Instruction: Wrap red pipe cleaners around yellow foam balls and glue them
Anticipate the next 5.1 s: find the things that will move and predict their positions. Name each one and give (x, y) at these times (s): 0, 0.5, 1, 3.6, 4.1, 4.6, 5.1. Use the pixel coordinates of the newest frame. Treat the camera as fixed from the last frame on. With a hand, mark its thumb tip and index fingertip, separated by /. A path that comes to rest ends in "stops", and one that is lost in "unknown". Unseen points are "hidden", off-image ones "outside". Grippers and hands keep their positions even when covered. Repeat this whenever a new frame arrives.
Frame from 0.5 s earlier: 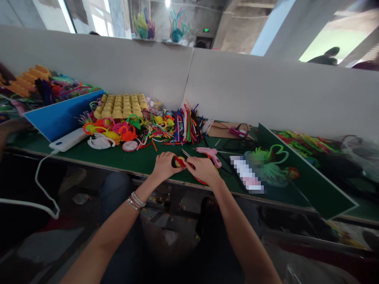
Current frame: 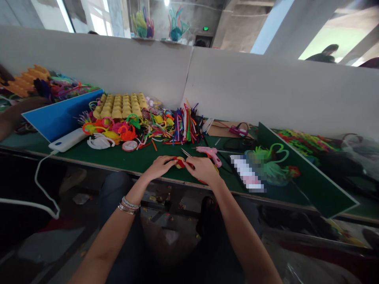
left hand: (177, 161)/(178, 159) (178, 161)/(179, 159) (179, 161)/(178, 159) (79, 144)/(54, 138) unknown

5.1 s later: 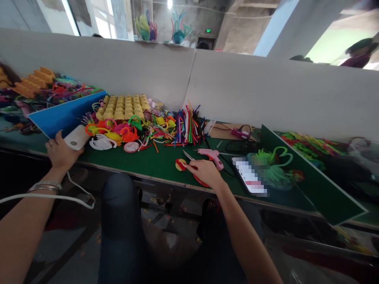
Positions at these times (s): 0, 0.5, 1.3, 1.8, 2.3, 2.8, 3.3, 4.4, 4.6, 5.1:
white power bank with cable: (76, 138) (74, 139) (70, 144) (69, 140) (69, 141) stops
left hand: (85, 148)/(59, 132) (77, 146)/(61, 146) (66, 161)/(52, 149) (67, 147)/(54, 146) (54, 143)/(57, 147) (65, 149)/(64, 149) (56, 151)/(59, 144) (66, 158)/(57, 152) (62, 155)/(50, 141) (63, 154)/(46, 135)

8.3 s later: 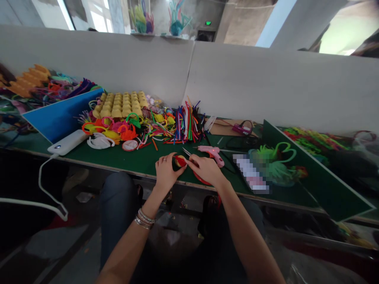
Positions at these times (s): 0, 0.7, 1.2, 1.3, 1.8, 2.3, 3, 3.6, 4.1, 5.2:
left hand: (184, 166)/(176, 154) (183, 164)/(176, 156) (182, 164)/(175, 157) (182, 164)/(176, 155) (181, 164)/(174, 156) (180, 164)/(174, 156) (181, 163)/(174, 156) (178, 162)/(171, 155) (177, 162)/(170, 155) (175, 161)/(169, 154)
right hand: (187, 161)/(190, 163) (188, 162)/(184, 157) (187, 161)/(181, 159) stops

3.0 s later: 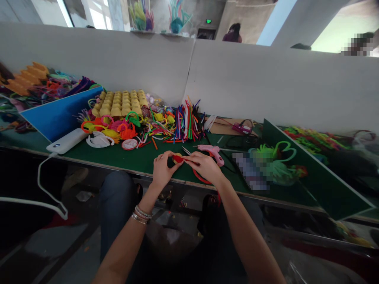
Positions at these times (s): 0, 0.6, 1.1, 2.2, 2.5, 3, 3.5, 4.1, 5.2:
left hand: (181, 162)/(174, 155) (178, 161)/(171, 154) (177, 161)/(170, 154) (175, 160)/(169, 153) (175, 160)/(169, 153) (175, 160)/(169, 153) (174, 159)/(168, 153) (174, 160)/(167, 155) (172, 160)/(166, 155)

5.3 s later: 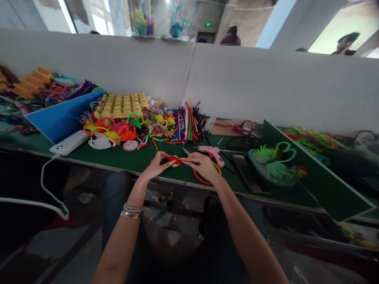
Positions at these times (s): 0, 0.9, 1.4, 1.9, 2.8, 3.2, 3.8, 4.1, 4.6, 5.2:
left hand: (173, 162)/(167, 157) (170, 159)/(171, 158) (171, 159)/(169, 155) (171, 159)/(169, 154) (171, 159)/(169, 154) (171, 159)/(169, 154) (171, 159)/(169, 154) (171, 160)/(169, 154) (173, 166)/(170, 155) (174, 170)/(171, 155)
right hand: (186, 162)/(180, 159) (185, 163)/(181, 159) (185, 163)/(180, 159) (185, 164)/(179, 159) (186, 164)/(180, 160) (185, 164)/(180, 160) (185, 164)/(179, 161) (185, 165)/(179, 162) (180, 172)/(180, 151) (179, 172)/(178, 153)

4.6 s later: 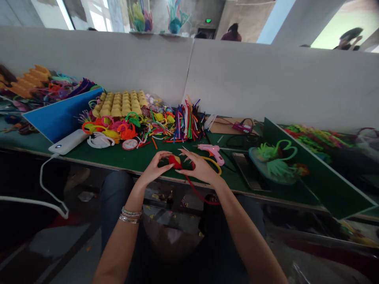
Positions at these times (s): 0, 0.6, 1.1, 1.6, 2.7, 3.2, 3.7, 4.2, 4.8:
left hand: (172, 164)/(170, 153) (173, 168)/(170, 153) (174, 167)/(170, 155) (169, 161)/(166, 151) (164, 155)/(170, 154) (171, 155)/(172, 155) (172, 170)/(168, 158) (175, 171)/(171, 165) (183, 164)/(178, 154)
right hand: (180, 171)/(179, 150) (178, 171)/(177, 152) (177, 169)/(178, 149) (176, 170)/(177, 150) (179, 163)/(183, 173) (182, 159)/(187, 171) (178, 162)/(184, 173) (177, 161)/(183, 172) (184, 154)/(187, 165)

